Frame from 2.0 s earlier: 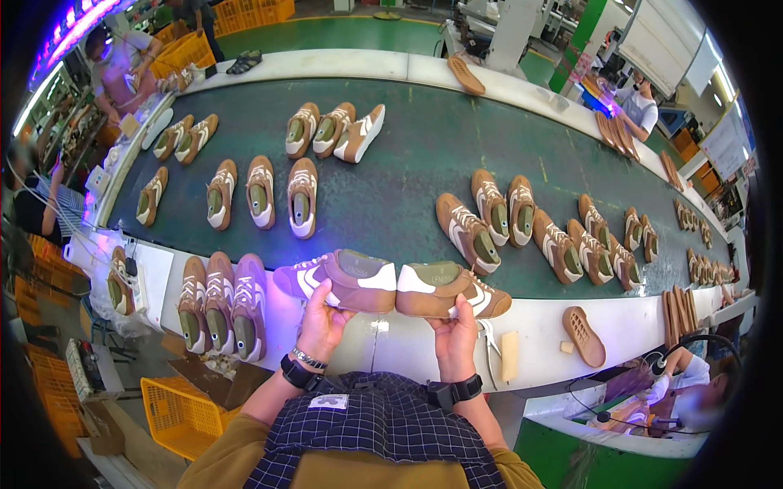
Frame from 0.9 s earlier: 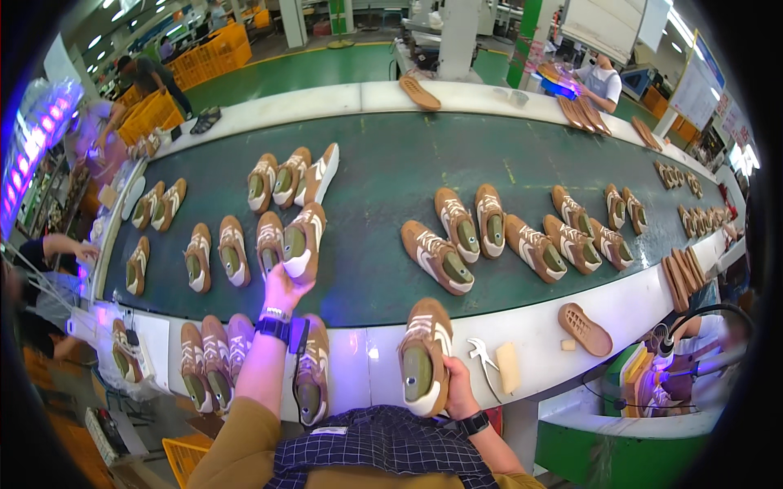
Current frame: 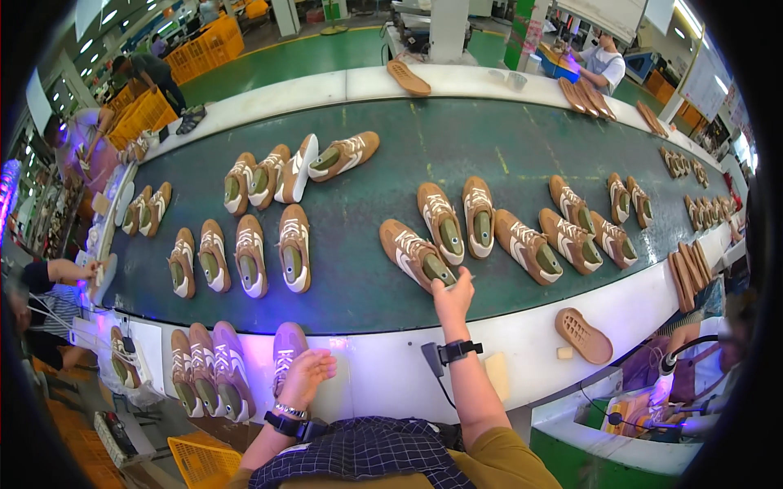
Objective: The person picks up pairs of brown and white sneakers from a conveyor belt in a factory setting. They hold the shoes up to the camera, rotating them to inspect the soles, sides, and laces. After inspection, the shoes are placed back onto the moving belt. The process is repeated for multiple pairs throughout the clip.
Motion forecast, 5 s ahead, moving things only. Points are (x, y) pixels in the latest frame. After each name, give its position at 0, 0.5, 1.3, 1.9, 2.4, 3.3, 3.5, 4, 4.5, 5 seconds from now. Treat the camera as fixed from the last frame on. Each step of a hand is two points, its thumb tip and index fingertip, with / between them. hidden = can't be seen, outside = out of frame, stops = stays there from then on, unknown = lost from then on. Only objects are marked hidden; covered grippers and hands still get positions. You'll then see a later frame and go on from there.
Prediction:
brown and white sneaker: (415, 256) (403, 255) (318, 361) (328, 355) (316, 347) (348, 361) (331, 340) stops
brown and white sneaker: (440, 221) (440, 221) (441, 217) (409, 317) (367, 324) (413, 349) (448, 322) (451, 324) (453, 324) (457, 326)
left hand: (317, 353)/(325, 353) (332, 350)/(339, 349) (300, 364)/(321, 346) (302, 370)/(336, 338) (299, 363)/(327, 343) (312, 372)/(348, 344) (302, 349)/(318, 318) (301, 345)/(311, 326) (304, 343)/(317, 325) (308, 344)/(319, 328)
right hand: (431, 278)/(455, 264) (388, 277)/(416, 267) (439, 230)/(456, 221) (433, 350)/(422, 323) (423, 385)/(407, 333) (438, 367)/(408, 351) (467, 333)/(444, 309) (460, 339)/(451, 320) (459, 339)/(452, 326) (460, 342)/(454, 328)

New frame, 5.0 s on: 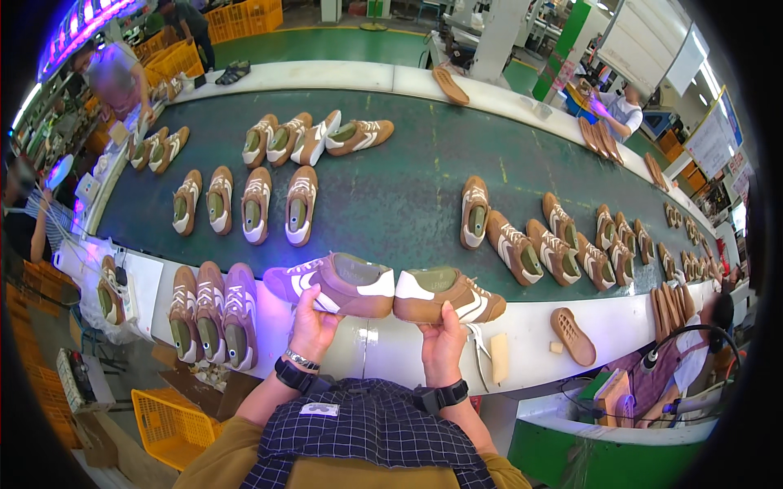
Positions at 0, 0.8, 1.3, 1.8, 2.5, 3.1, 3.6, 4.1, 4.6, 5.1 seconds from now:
brown and white sneaker: (333, 285) (333, 287) (347, 291) (335, 203) stops
brown and white sneaker: (447, 296) (453, 295) (448, 308) (438, 340) (420, 145) stops
brown and white sneaker: (473, 211) (473, 211) (473, 211) (473, 211) (475, 200) (461, 247) (440, 278) (448, 293) (447, 285) (429, 299)
brown and white sneaker: (294, 307) (294, 307) (294, 307) (294, 307) (294, 307) (325, 329) (386, 263) (395, 304) (378, 311) (361, 302)
left hand: (317, 285)/(327, 275) (318, 285)/(328, 273) (325, 268)/(344, 257) (315, 257)/(317, 260) (330, 316)/(324, 307) (332, 358)/(304, 329) (375, 322)/(360, 262) (378, 336)/(390, 293) (356, 345)/(389, 291) (338, 312)/(368, 296)
right hand: (449, 305)/(445, 294) (454, 303)/(452, 294) (462, 315)/(454, 300) (461, 340)/(442, 334) (460, 214)/(481, 211) (469, 259)/(466, 256) (465, 324)/(456, 280) (463, 344)/(465, 305) (452, 361)/(474, 316) (468, 319)/(446, 293)

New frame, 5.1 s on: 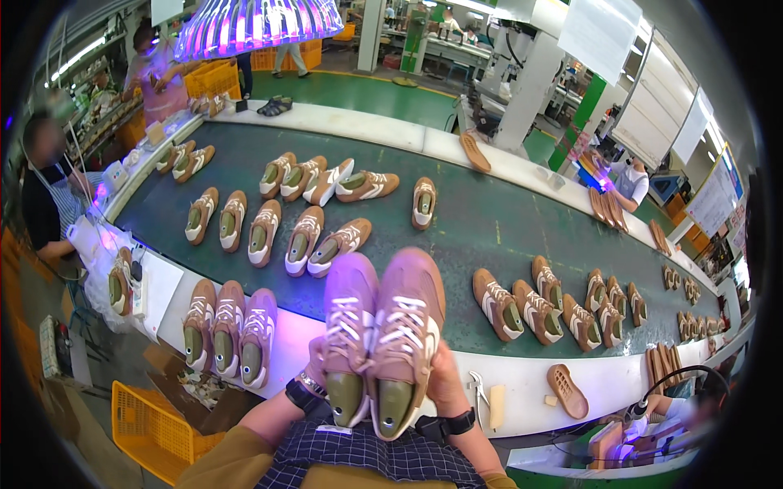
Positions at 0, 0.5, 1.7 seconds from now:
brown and white sneaker: (406, 340) (455, 340) (460, 342)
brown and white sneaker: (349, 336) (371, 326) (357, 325)
left hand: (327, 342)/(356, 332) (352, 320)/(379, 309) (346, 322)/(356, 316)
right hand: (438, 360)/(424, 337) (474, 343)/(457, 331) (471, 346)/(467, 337)

